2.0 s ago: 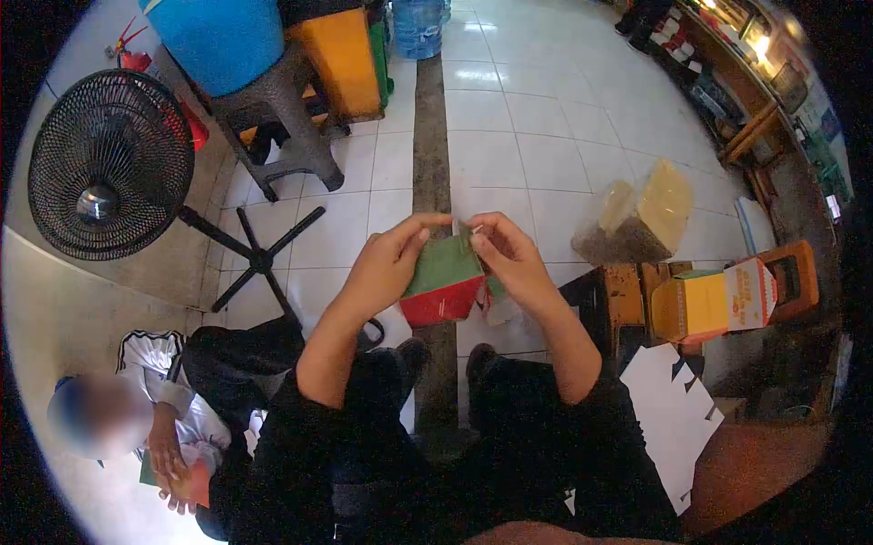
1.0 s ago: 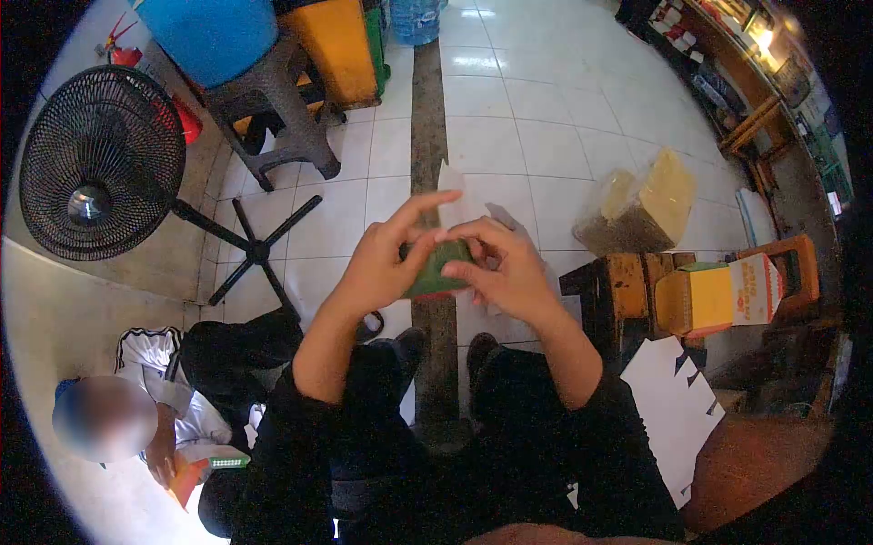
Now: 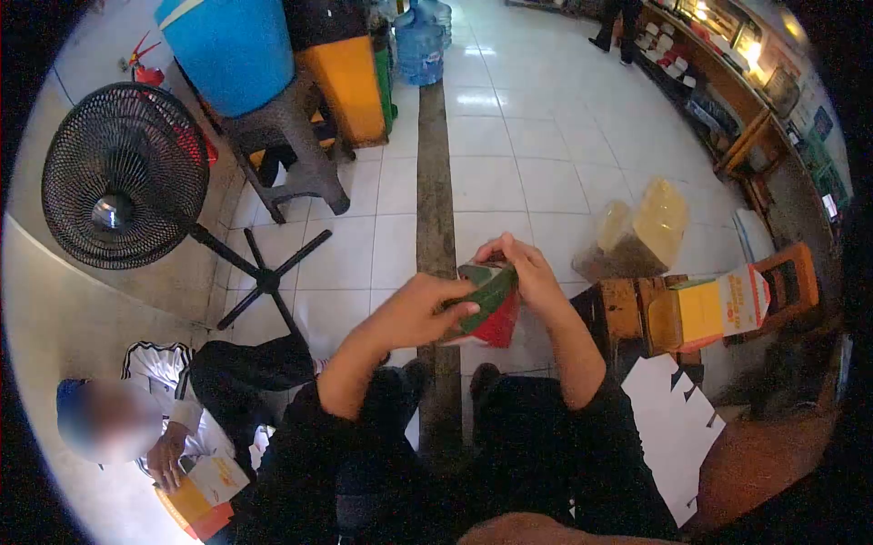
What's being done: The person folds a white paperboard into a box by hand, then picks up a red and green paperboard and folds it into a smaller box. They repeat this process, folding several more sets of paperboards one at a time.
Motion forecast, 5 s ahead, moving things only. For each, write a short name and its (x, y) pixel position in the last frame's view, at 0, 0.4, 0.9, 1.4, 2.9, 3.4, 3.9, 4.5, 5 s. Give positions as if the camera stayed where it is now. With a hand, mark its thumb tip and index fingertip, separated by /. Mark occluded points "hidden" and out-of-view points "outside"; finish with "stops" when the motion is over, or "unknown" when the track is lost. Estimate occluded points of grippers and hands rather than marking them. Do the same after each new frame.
red and green paperboard box: (488, 300) (498, 300) (485, 343) (491, 334) (474, 264) (499, 259) (519, 270) (472, 303) (551, 315)
left hand: (477, 310)/(472, 306) (468, 289)/(472, 291) (458, 314)/(467, 307) (453, 311)/(463, 303) (397, 242)/(403, 231) (406, 237)/(410, 224) (447, 262)/(454, 252) (422, 242)/(423, 266) (420, 235)/(420, 239)
right hand: (503, 236)/(478, 256) (537, 229)/(531, 236) (475, 310)/(475, 300) (470, 299)/(472, 289) (468, 290)/(475, 260) (461, 299)/(453, 280) (484, 282)/(489, 270) (471, 315)/(463, 278) (508, 331)/(515, 338)

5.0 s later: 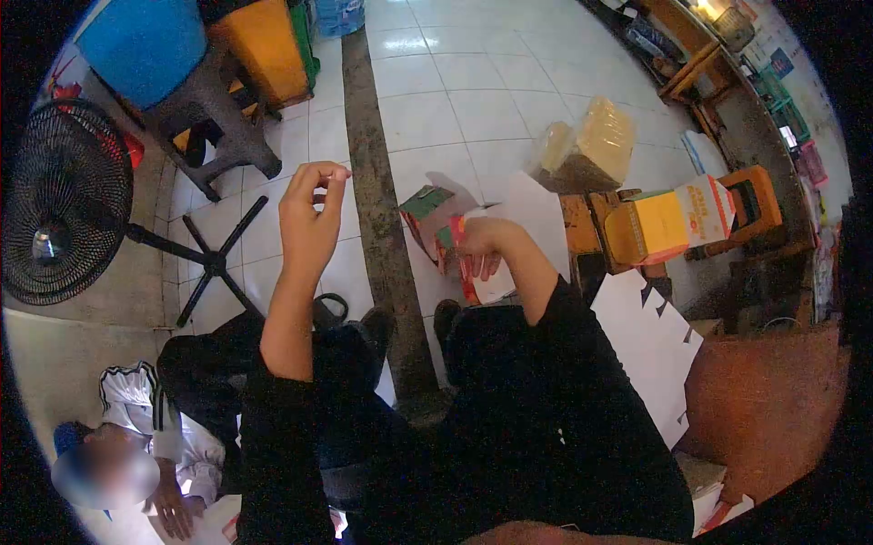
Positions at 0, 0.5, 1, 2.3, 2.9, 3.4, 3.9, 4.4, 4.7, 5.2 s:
red and green paperboard box: (502, 238) (463, 221) (456, 204) (463, 208) (488, 276) stops
red and green paperboard box: (645, 347) (645, 347) (645, 347) (645, 347) (645, 347) (645, 347) (639, 375) (643, 377) (628, 383) (628, 383)
left hand: (343, 171)/(345, 176) (362, 193)/(358, 193) (376, 207)/(372, 202) (381, 258)/(374, 236) (382, 258)/(376, 234) (391, 261)/(386, 238) (410, 276)/(408, 251) stops
right hand: (460, 263)/(469, 270) (465, 249)/(472, 242) (447, 231)/(454, 235) (447, 208)/(464, 220) (438, 287)/(443, 277) (564, 279)/(604, 251) (602, 335)/(617, 361) (652, 381)/(666, 383) (616, 395)/(642, 390) (649, 351)/(663, 305)

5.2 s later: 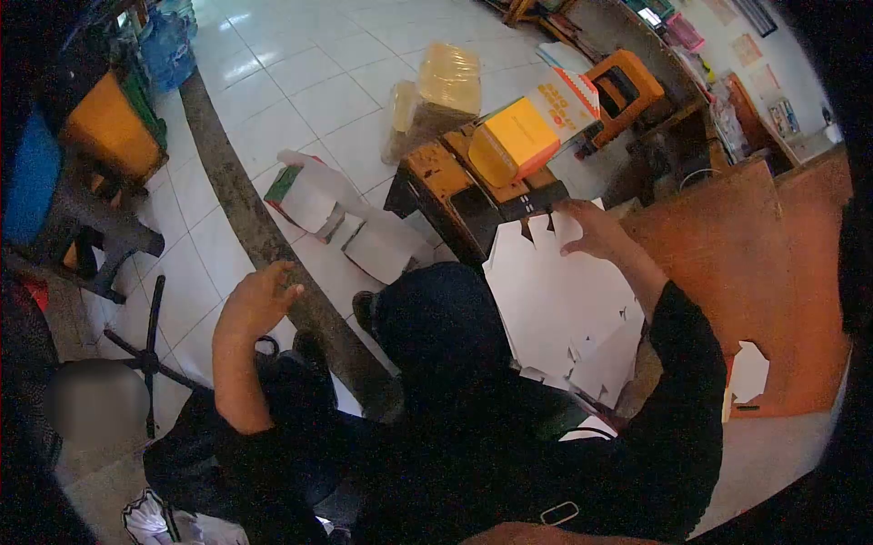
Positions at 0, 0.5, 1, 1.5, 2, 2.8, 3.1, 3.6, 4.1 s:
red and green paperboard box: (559, 293) (563, 292) (226, 88) (187, 230) (184, 197) (192, 221) (197, 218) (229, 228) (240, 271)
left hand: (299, 289)/(289, 267) (300, 289)/(291, 268) (172, 229)/(170, 203) (151, 234)/(164, 220) (214, 198)/(216, 187) (210, 223)/(217, 211) (217, 220)/(227, 208) (202, 225)/(214, 210) (226, 232)/(223, 196)
right hand: (566, 255)/(560, 207) (599, 238)/(594, 221) (372, 56)/(369, 15) (222, 266)/(190, 233) (253, 205)/(235, 166) (246, 243)/(218, 231) (245, 232)/(220, 212) (268, 168)/(257, 151) (258, 251)/(254, 229)

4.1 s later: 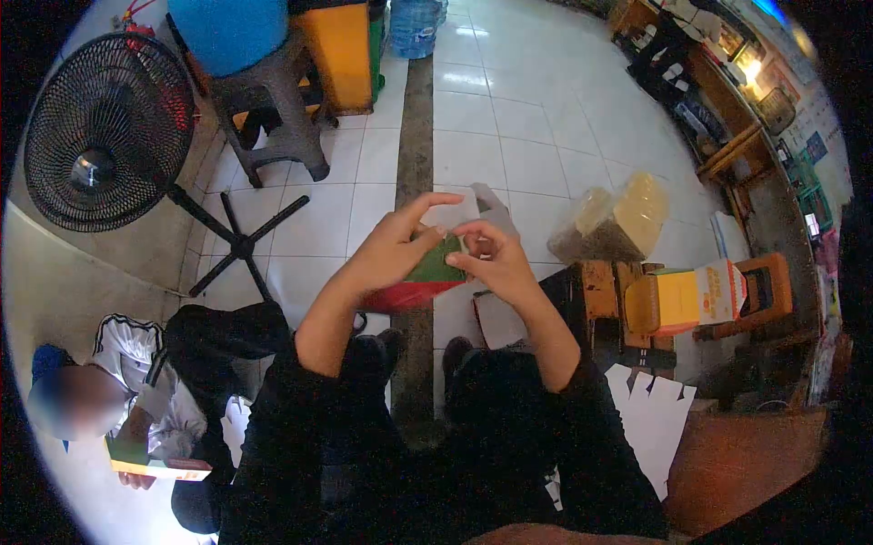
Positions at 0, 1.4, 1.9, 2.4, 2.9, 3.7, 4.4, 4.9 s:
red and green paperboard box: (430, 266) (481, 294) (456, 285) (457, 280) (447, 289) (429, 242) (430, 230) (451, 197)
left hand: (443, 230)/(457, 201) (455, 275)/(448, 272) (444, 264)/(451, 265) (444, 273)/(449, 269) (442, 281)/(449, 273) (401, 196)/(407, 195) (427, 210)/(436, 209) (461, 227)/(471, 227)
right hand: (450, 260)/(455, 241) (498, 217)/(487, 214) (465, 255)/(464, 245) (464, 249)/(462, 240) (451, 266)/(447, 259) (468, 242)/(469, 226) (464, 257)/(458, 242) (466, 244)/(477, 236)

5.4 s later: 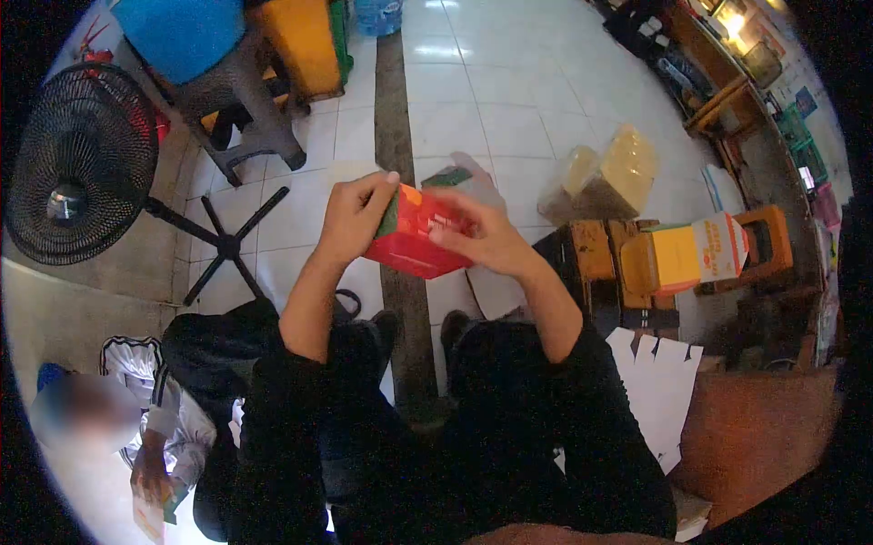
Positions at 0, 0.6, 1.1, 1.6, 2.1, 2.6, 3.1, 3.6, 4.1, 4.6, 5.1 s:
red and green paperboard box: (416, 232) (495, 270) (494, 289) stops
red and green paperboard box: (655, 388) (655, 388) (655, 388) (655, 388) (643, 444) (637, 462) (661, 462) (705, 410) (448, 165) (382, 171) (373, 162)
left hand: (391, 184)/(389, 193) (386, 181)/(388, 161) (393, 178)/(395, 148) (395, 194)/(399, 175) (397, 199)/(399, 181) (402, 201)/(405, 185) (411, 214)/(413, 202) (443, 241)/(430, 162) (377, 186)/(383, 178) (375, 166)/(381, 155) (378, 164)/(382, 154)
right hand: (435, 236)/(431, 210) (465, 279)/(483, 261) (592, 366)/(635, 362) (575, 417)/(624, 354) (628, 405)/(632, 405) (631, 404)/(641, 396) (702, 380)/(712, 378) (744, 311)/(751, 306) (511, 58)/(531, 29) (446, 196)/(447, 164) (425, 217)/(411, 192)

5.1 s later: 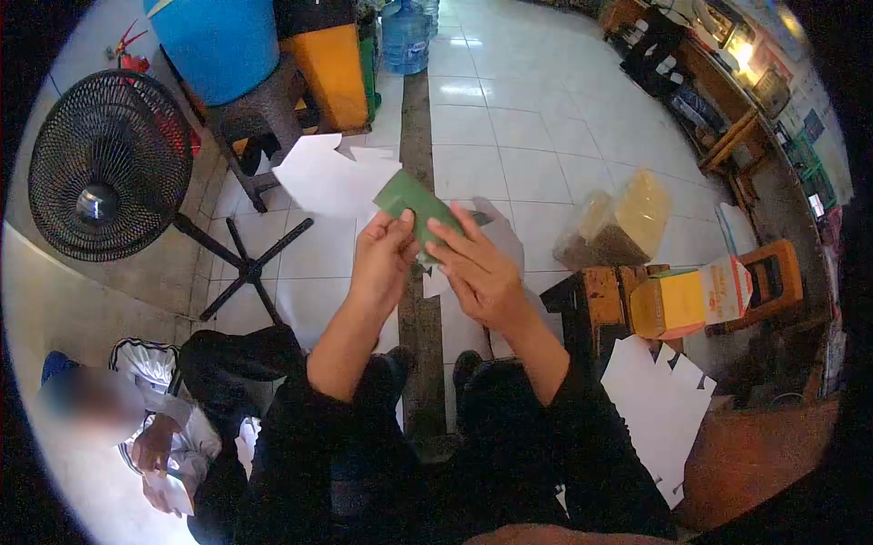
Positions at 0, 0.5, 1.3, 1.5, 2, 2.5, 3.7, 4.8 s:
red and green paperboard box: (402, 211) (409, 209) (419, 259) (429, 254) (423, 274) (422, 273) (444, 268) (445, 292)
left hand: (407, 212)/(410, 202) (418, 221)/(429, 208) (421, 235)/(431, 213) (424, 234)/(436, 217) (432, 238)/(447, 221) (430, 228)/(439, 208) (431, 256)/(431, 264) (444, 281)/(449, 271)
right hand: (447, 264)/(435, 241) (442, 251)/(433, 220) (436, 252)/(444, 233) (445, 238)/(458, 224) (443, 252)/(447, 242) (424, 276)/(440, 240) (475, 234)/(476, 220) (454, 261)/(456, 257)

